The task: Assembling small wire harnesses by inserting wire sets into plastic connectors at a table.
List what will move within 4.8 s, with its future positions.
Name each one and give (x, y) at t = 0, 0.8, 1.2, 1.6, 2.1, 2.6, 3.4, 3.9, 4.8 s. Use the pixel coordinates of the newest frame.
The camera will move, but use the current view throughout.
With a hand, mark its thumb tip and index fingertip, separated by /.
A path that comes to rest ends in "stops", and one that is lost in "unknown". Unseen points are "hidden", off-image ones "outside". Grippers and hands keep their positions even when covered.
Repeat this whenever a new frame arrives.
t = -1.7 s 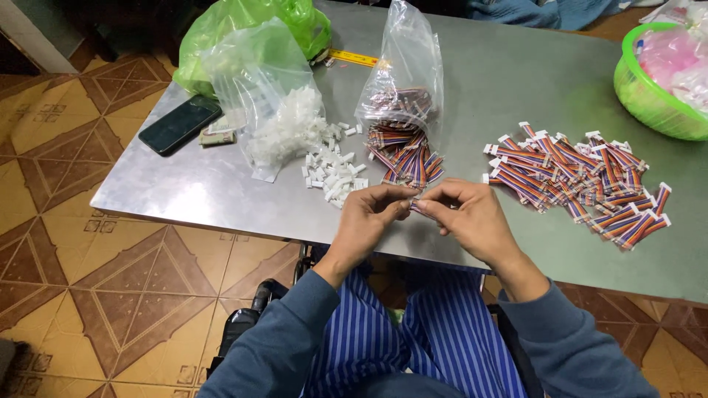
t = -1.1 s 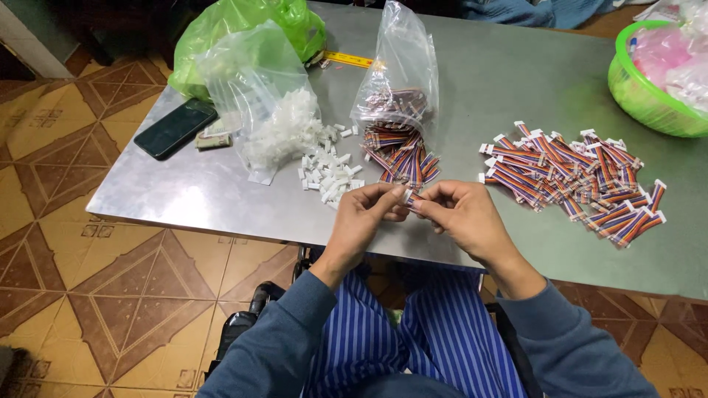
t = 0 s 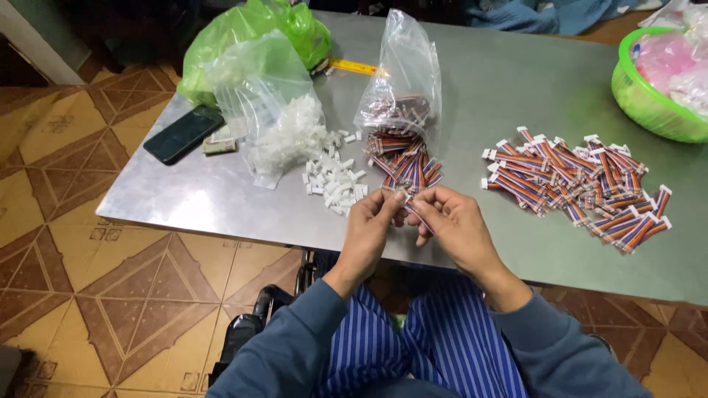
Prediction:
striped ribbon wire set: (419, 216) (422, 207) (506, 173) (497, 176) stops
small white plastic connector: (404, 197) (409, 196) (489, 171) (522, 169) stops
striped ribbon wire set: hidden hidden (420, 209) (420, 214) (425, 183) (418, 190) (428, 214) (419, 229) (415, 210)
left hand: (403, 193)/(406, 209) (402, 191)/(408, 202) (395, 211)/(412, 202) (393, 210)/(408, 193) (415, 208)/(414, 204) (420, 215)/(419, 212) (426, 216)/(423, 211) (411, 203)/(412, 204) (403, 200)/(403, 205)
right hand: (414, 204)/(409, 208) (416, 202)/(414, 206) (480, 175)/(482, 168) (428, 218)/(425, 213) (461, 159)/(440, 178) (412, 208)/(414, 203) (416, 197)/(420, 203) (401, 226)/(407, 228) (405, 209)/(401, 212)

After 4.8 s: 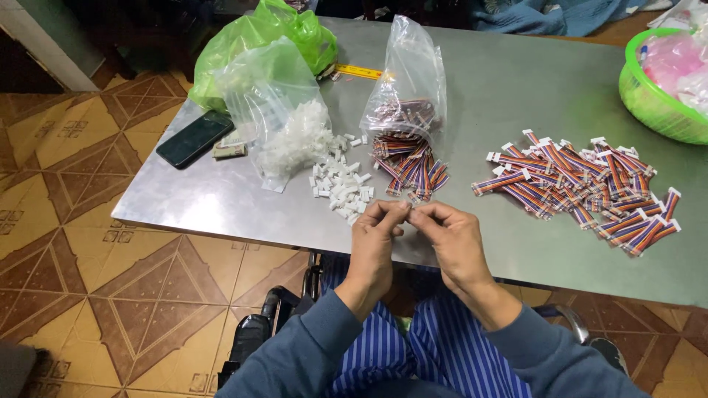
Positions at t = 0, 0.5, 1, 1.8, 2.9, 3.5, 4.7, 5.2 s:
striped ribbon wire set: (418, 213) (444, 197) (436, 204) (425, 205) (425, 206) (430, 214) (428, 210) (430, 207)
small white plastic connector: hidden hidden (383, 215) (405, 203) (407, 204) stops
left hand: (407, 204)/(407, 209) (353, 230)/(351, 219) (386, 228)/(385, 212) (411, 206)/(407, 197) (404, 197)/(409, 189) (411, 210)/(413, 195) stops
right hand: (409, 213)/(406, 216) (434, 191)/(437, 197) (424, 202)/(426, 205) (419, 208)/(421, 210) (419, 209)/(419, 214) (425, 216)/(425, 218) (419, 212)/(413, 213) (424, 210)/(421, 209)

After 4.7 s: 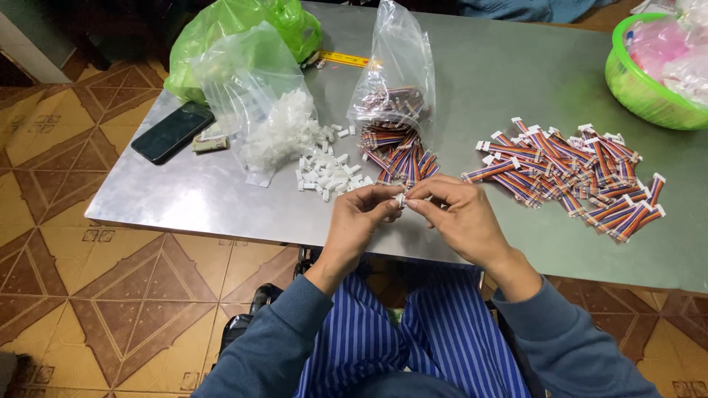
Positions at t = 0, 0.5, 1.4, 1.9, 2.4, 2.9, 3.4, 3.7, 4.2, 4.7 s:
left hand: (398, 203)/(400, 188) (403, 200)/(405, 185) (401, 201)/(404, 186) (402, 202)/(404, 187) (399, 200)/(401, 187) (396, 188)/(399, 192) (396, 189)/(401, 200) (400, 191)/(403, 205) (391, 189)/(395, 203) (399, 189)/(403, 202)
right hand: (410, 204)/(404, 206) (415, 202)/(412, 201) (413, 207)/(408, 209) (411, 212)/(410, 211) (408, 204)/(407, 206) (402, 209)/(403, 197) (407, 198)/(401, 206) (408, 200)/(402, 207) (396, 207)/(399, 206) (399, 205)/(397, 208)

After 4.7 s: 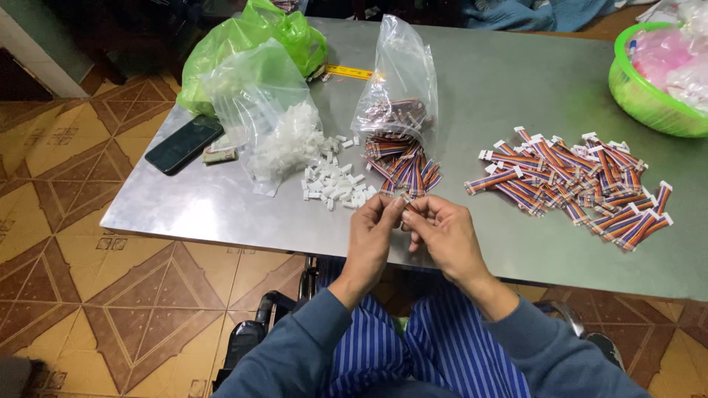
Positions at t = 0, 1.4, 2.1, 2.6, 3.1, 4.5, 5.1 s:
striped ribbon wire set: (414, 209) (466, 209) (493, 184) (487, 190) stops
small white plastic connector: (404, 198) (450, 192) (475, 170) (465, 177) stops
striped ribbon wire set: hidden (404, 186) (404, 203) (416, 202) (426, 232) (436, 203) (438, 203)
left hand: (403, 198)/(407, 210) (398, 200)/(399, 190) (407, 221)/(391, 194) (414, 230)/(397, 188) (414, 226)/(414, 200) (365, 219)/(357, 201) (367, 225)/(375, 207)
right hand: (403, 214)/(402, 217) (448, 199)/(447, 204) (480, 167)/(488, 159) (407, 220)/(412, 221) (410, 219)/(420, 227) (431, 202)/(430, 204) (432, 202)/(431, 205)

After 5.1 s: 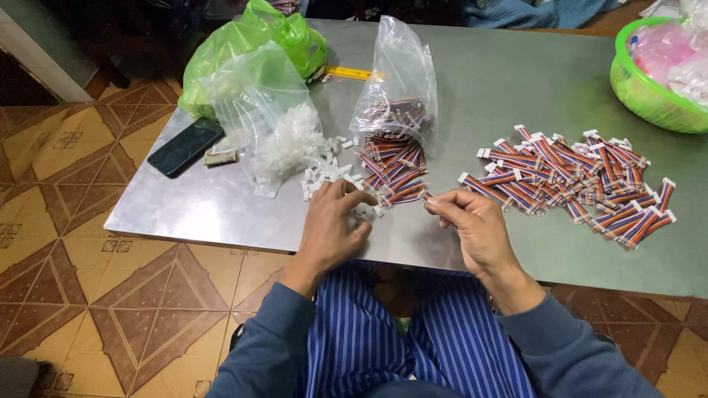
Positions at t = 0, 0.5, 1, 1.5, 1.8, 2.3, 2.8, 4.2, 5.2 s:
striped ribbon wire set: (435, 203) (430, 206) (427, 204) (423, 209) (425, 210) (427, 211) (425, 212) (427, 220) (428, 221)
small white plastic connector: (374, 210) (385, 205) (397, 200) (406, 205) (408, 206) (409, 209) (407, 210) (412, 215) (416, 218)
left hand: (365, 226)/(373, 208) (380, 213)/(379, 214) (397, 202)/(399, 194) (403, 204)/(406, 193) (404, 205)/(408, 195) (406, 207)/(409, 196) (403, 207)/(408, 196) (410, 212)/(413, 201) (414, 214)/(415, 202)
right hand: (429, 202)/(429, 205) (424, 206)/(425, 210) (423, 207)/(422, 211) (419, 212)/(419, 216) (422, 212)/(420, 217) (425, 212)/(422, 218) (422, 213)/(420, 220) (424, 223)/(423, 221) (427, 223)/(426, 223)

